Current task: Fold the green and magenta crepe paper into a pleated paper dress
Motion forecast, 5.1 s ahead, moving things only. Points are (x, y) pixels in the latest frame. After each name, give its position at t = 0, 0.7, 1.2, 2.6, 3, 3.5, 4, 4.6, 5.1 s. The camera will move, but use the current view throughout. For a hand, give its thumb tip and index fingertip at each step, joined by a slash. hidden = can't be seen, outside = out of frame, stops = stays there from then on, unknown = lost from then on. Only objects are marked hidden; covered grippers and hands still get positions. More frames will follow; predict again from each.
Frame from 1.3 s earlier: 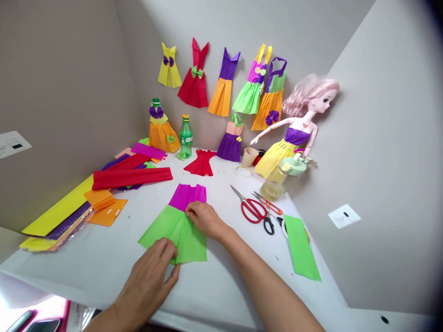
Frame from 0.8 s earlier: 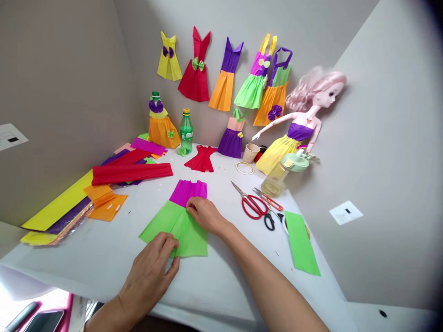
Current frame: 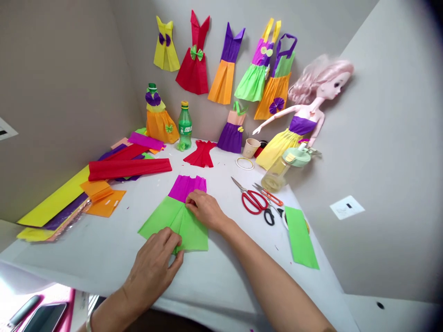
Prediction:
left hand: (177, 246)/(179, 249) (171, 244)/(175, 249) (171, 245)/(174, 255) (182, 252)/(186, 227) (188, 254)/(185, 228) (177, 309)/(185, 267) (169, 313)/(179, 267) (175, 202)/(168, 190) (176, 197)/(174, 192)
right hand: (189, 205)/(188, 207) (190, 206)/(189, 208) (190, 207)/(190, 208) (187, 205)/(188, 207) (186, 204)/(188, 207) (183, 209)/(188, 207) (184, 210)/(188, 207) (212, 186)/(213, 192) (213, 186)/(213, 193)

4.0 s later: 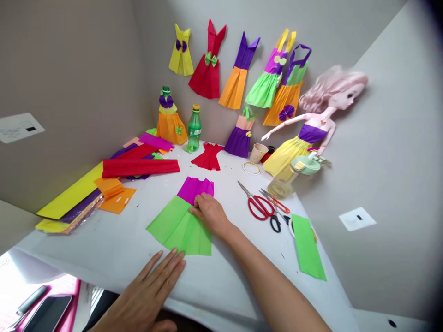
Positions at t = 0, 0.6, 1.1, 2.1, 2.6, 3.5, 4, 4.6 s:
green and magenta crepe paper dress: (187, 215) (189, 216) (188, 213) (193, 217) (180, 177) (181, 236) (176, 244) (182, 232)
left hand: (175, 313)/(187, 267) (183, 203)/(176, 190) (184, 198)/(181, 192) unknown
right hand: (191, 211)/(195, 209) (219, 189)/(220, 195) (221, 189)/(220, 196) (206, 206)/(205, 208) (227, 186)/(225, 187) (228, 186)/(226, 187) (219, 190)/(218, 194) (222, 213)/(220, 211)

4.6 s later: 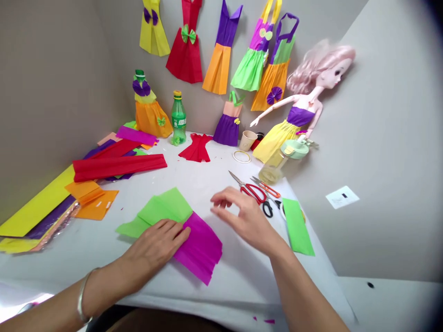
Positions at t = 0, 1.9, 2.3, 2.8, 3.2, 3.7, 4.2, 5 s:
green and magenta crepe paper dress: (174, 231) (177, 231) (177, 234) (176, 238) (189, 238) (188, 244) (184, 232) (180, 217)
left hand: (167, 239)/(188, 232) (145, 248)/(172, 243) unknown
right hand: (213, 209)/(212, 206) (202, 277)/(198, 275) (216, 230)/(215, 223) (192, 215)/(188, 204) (212, 226)/(209, 214) (227, 259)/(213, 247) (197, 248)/(191, 253) (199, 226)/(183, 225)

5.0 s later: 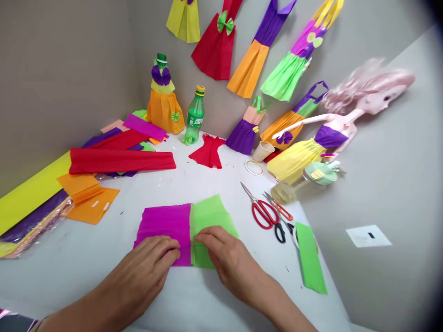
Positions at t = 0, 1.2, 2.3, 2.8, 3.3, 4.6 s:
left hand: (162, 264)/(181, 259) (164, 256)/(172, 253) (149, 243)/(137, 247) (182, 283)/(192, 261) (168, 289)/(175, 250) (183, 294)/(191, 249)
right hand: (210, 249)/(191, 246) (197, 253)/(192, 258) (191, 244)/(194, 245) (190, 243)/(194, 241) (190, 244)/(194, 242) (194, 238)/(201, 239)

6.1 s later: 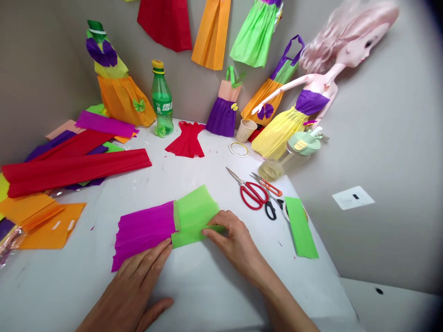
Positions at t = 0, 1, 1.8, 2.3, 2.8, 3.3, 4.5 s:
left hand: (170, 293)/(173, 251) (168, 280)/(172, 243) (168, 276)/(175, 242) (166, 275)/(174, 242) (167, 270)/(176, 239) (165, 263)/(179, 238) (171, 275)/(178, 241)
right hand: (205, 231)/(206, 233) (209, 238)/(215, 246) (188, 243)/(192, 246) (181, 240)/(184, 248) (184, 243)/(187, 251) (182, 243)/(188, 250) (218, 271)/(221, 264)

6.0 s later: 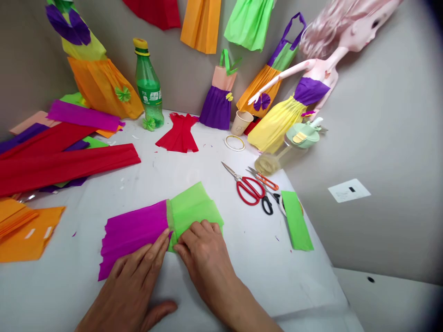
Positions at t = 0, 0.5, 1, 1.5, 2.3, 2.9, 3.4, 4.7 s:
left hand: (175, 294)/(173, 243) (174, 293)/(171, 243) (174, 289)/(171, 240) (171, 289)/(170, 246) (169, 290)/(174, 249) (168, 289)/(173, 248) (154, 281)/(170, 256) (170, 290)/(178, 245)
right hand: (177, 245)/(180, 249) (174, 242)/(179, 246) (177, 236)/(174, 243) (175, 236)/(175, 241) (211, 245)/(212, 253) (210, 248)/(211, 246) (166, 294)/(164, 259) (154, 309)/(164, 257)

